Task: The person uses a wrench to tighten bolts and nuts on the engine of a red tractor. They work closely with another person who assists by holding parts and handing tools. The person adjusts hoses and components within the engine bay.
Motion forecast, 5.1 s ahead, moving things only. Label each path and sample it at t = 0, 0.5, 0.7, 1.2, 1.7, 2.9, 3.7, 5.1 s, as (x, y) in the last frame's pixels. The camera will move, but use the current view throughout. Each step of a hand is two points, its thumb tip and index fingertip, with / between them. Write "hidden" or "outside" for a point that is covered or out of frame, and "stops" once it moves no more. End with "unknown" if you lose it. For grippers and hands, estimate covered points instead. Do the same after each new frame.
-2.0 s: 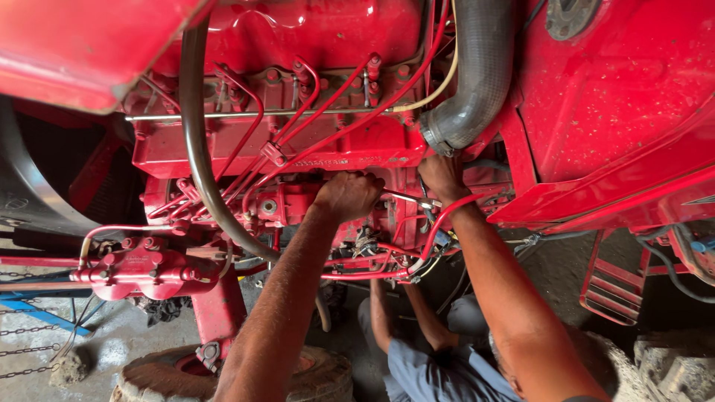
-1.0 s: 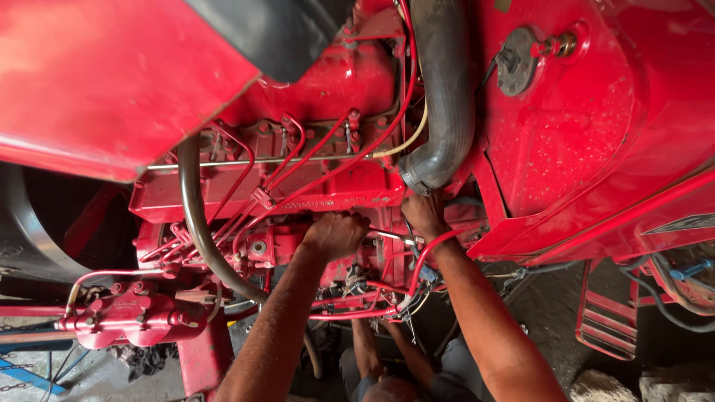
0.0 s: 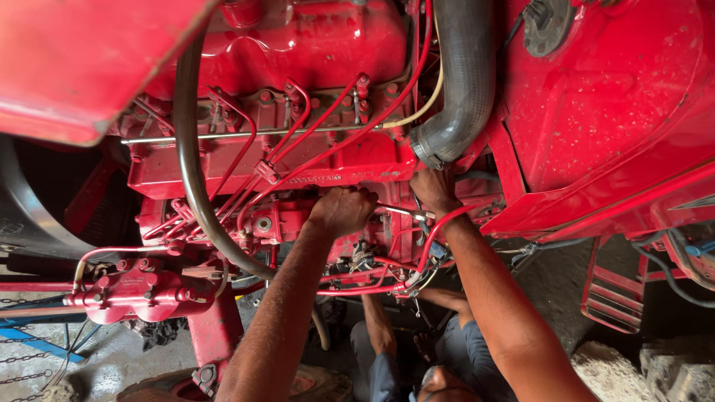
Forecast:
silver combination wrench: (387, 208) (384, 209) (386, 207) (385, 209) (385, 210) (384, 206) (385, 206) (448, 309)
left hand: (368, 208)/(363, 201) (369, 209)/(363, 202) (368, 208)/(364, 201) (364, 208)/(360, 200) (367, 208)/(360, 200) (368, 207)/(361, 201) (366, 207)/(361, 198) (364, 237)/(365, 227)
right hand: (411, 166)/(412, 160) (413, 169)/(413, 162) (413, 169)/(415, 166) (416, 173)/(418, 175) (415, 171)/(419, 173) (413, 171)/(418, 173) (415, 168)/(415, 164) (439, 348)/(432, 338)

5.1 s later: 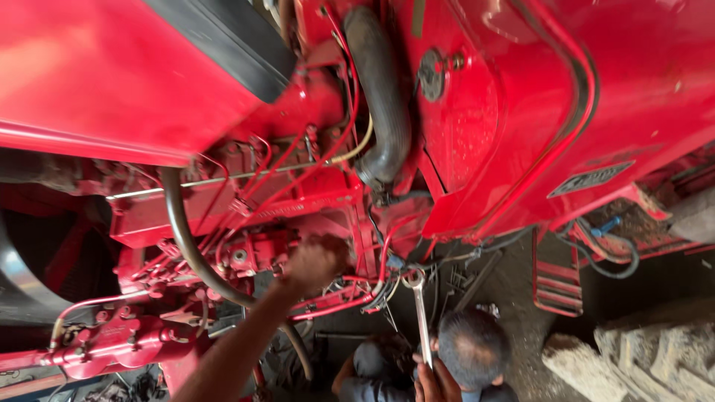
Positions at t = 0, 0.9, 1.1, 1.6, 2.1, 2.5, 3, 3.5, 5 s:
silver combination wrench: (422, 324) (389, 258) (382, 243) (384, 231) (376, 240) (376, 236) (378, 230) (422, 312) (368, 222)
left hand: (335, 269)/(335, 261) (330, 245)/(316, 245) (330, 245)/(317, 246) (328, 245)/(316, 246) (328, 245)/(316, 247) (327, 245)/(315, 246) (326, 242)/(314, 244) (327, 245)/(317, 248) (328, 245)/(318, 249)
right hand: (420, 362)/(413, 354) (385, 252)/(378, 249) (375, 251)/(375, 234) (390, 231)/(387, 235) (386, 258)/(378, 257) (381, 237)/(372, 237) (382, 224)/(369, 234) (424, 321)/(416, 306) (364, 249)/(370, 228)

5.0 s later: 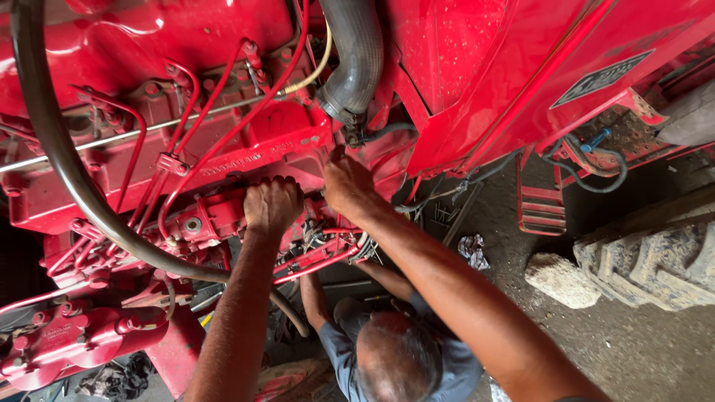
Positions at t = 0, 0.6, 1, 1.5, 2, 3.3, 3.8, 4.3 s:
silver combination wrench: (338, 154) (348, 151) (338, 175) (336, 174) (327, 180) (350, 186) (343, 171) (338, 157)
right hand: (338, 186)/(342, 161) (338, 140)/(341, 145) (344, 192)/(336, 191) (346, 187)/(331, 187) (327, 203)/(326, 214) (339, 190)/(341, 191) (341, 192)/(343, 185) (338, 197)/(339, 185)

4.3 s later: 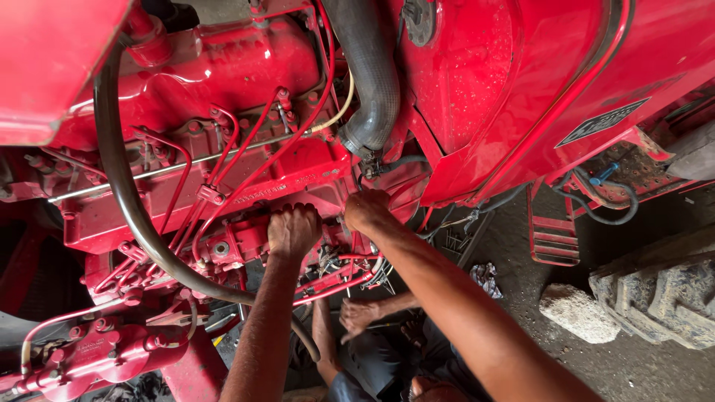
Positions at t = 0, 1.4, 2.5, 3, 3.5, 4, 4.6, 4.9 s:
silver combination wrench: (359, 188) (356, 187) (363, 202) (363, 195) (365, 206) (348, 209) (357, 230) (355, 229)
right hand: (357, 225)/(359, 214) (348, 197)/(357, 195) (360, 226)/(365, 196) (356, 185)/(358, 191) (368, 223)/(362, 223) (352, 214)/(352, 218) (350, 229)/(356, 228) (350, 231)/(353, 232)

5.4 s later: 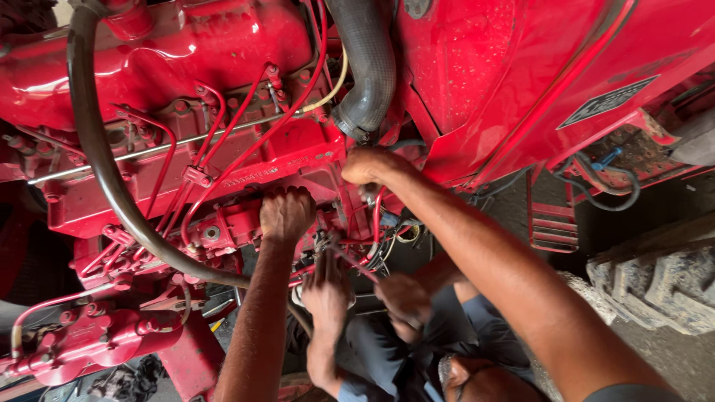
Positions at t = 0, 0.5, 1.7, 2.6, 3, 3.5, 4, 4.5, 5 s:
silver combination wrench: (364, 184) (364, 207) (367, 176) outside outside outside outside (390, 306) (359, 353)
left hand: (308, 200)/(297, 203) (309, 200)/(297, 199) (299, 205)/(296, 201) (288, 396)/(291, 375) outside outside outside/(305, 388) (317, 212)/(323, 168) (296, 176)/(299, 148)
right hand: (353, 172)/(353, 180) (354, 200)/(355, 192) (374, 174)/(376, 180) outside/(507, 392) outside outside outside (387, 303)/(377, 300) (357, 360)/(344, 351)

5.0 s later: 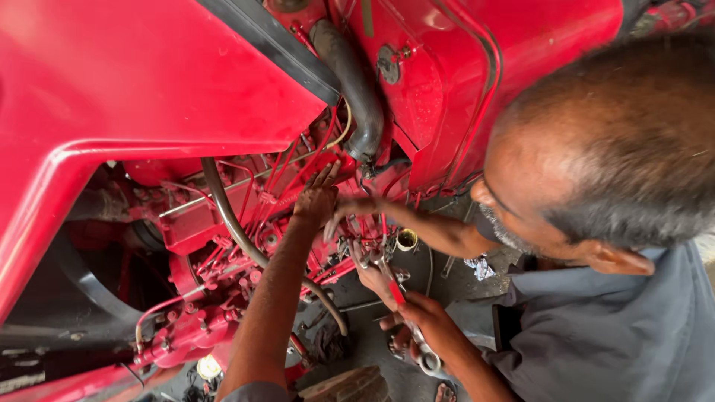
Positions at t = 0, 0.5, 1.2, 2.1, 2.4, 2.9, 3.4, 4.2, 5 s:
silver combination wrench: (402, 305) (406, 348) (388, 369) outside outside (422, 340) (418, 235) (398, 232) hidden
left hand: (335, 193)/(335, 172) (328, 204)/(331, 193) outside/(338, 386) outside (291, 399)/(302, 401) (316, 337)/(331, 327) (398, 277)/(399, 265) (406, 255)/(407, 251) (418, 171)/(406, 162)
right hand: (402, 307)/(391, 307) (406, 358)/(396, 359) outside outside outside (415, 346)/(411, 336) (419, 248)/(412, 237) (431, 236)/(422, 235) (406, 167)/(398, 161)

